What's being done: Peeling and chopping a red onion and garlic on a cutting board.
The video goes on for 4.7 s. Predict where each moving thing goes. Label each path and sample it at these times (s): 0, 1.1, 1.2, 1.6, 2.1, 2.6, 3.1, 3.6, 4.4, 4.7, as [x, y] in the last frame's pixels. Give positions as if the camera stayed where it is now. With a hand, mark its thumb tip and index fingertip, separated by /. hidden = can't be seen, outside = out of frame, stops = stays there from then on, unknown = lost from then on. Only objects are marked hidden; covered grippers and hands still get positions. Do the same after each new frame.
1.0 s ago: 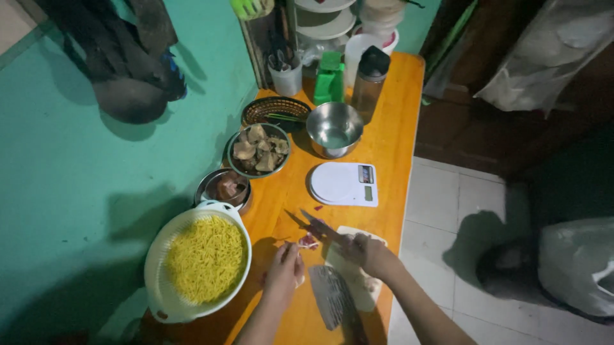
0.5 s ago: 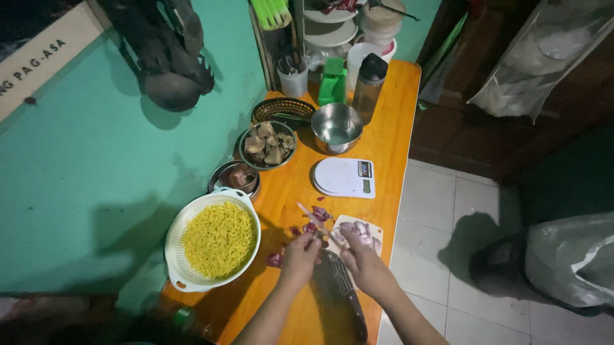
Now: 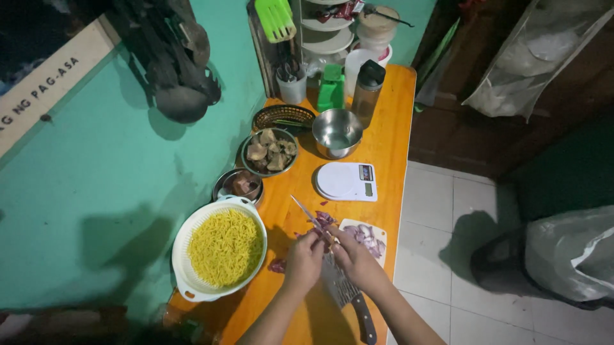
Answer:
knife with pink and blue handle: [321, 228] [354, 216] [353, 228] [339, 212] [343, 215] [340, 215] [343, 215] [340, 224] [344, 218] [347, 222]
garlic clove: [322, 237] [329, 219] [333, 220] [343, 217] [336, 215] [331, 216] [332, 220] [327, 222] [336, 221] [337, 223]
left hand: [321, 245]/[323, 242] [334, 223]/[336, 227] [335, 228]/[336, 223] [338, 227]/[340, 222] [336, 219]/[335, 217] [335, 223]/[333, 220] [334, 222]/[331, 221] [330, 226]/[327, 225] [337, 225]/[337, 226] [338, 227]/[339, 226]
right hand: [336, 247]/[330, 229] [367, 234]/[351, 225] [362, 238]/[349, 237] [354, 233]/[348, 214] [352, 231]/[344, 214] [348, 228]/[336, 216] [354, 220]/[343, 233] [350, 224]/[343, 236] [353, 228]/[339, 222] [354, 226]/[347, 235]

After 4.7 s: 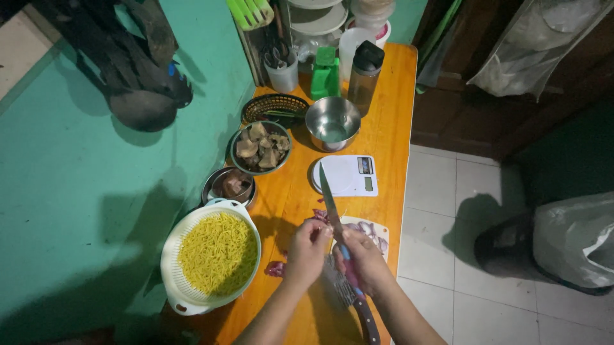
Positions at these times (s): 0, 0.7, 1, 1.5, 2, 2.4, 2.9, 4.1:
knife with pink and blue handle: [337, 226] [331, 229] [331, 228] [324, 218] [323, 221] [324, 223] [337, 222] [326, 226]
garlic clove: [326, 228] [322, 226] [315, 226] [301, 222] [316, 224] [317, 222] [320, 220] [319, 225]
left hand: [327, 232]/[329, 231] [325, 229]/[322, 222] [310, 227]/[317, 222] [302, 217]/[301, 214] [317, 234]/[314, 217] [318, 233]/[316, 220] [322, 227]/[323, 214] [323, 234]/[320, 221]
right hand: [345, 230]/[338, 241] [339, 227]/[330, 237] [340, 225]/[328, 235] [329, 222]/[322, 218] [331, 236]/[320, 224] [334, 235]/[323, 224] [348, 229]/[335, 243] [337, 237]/[321, 235]

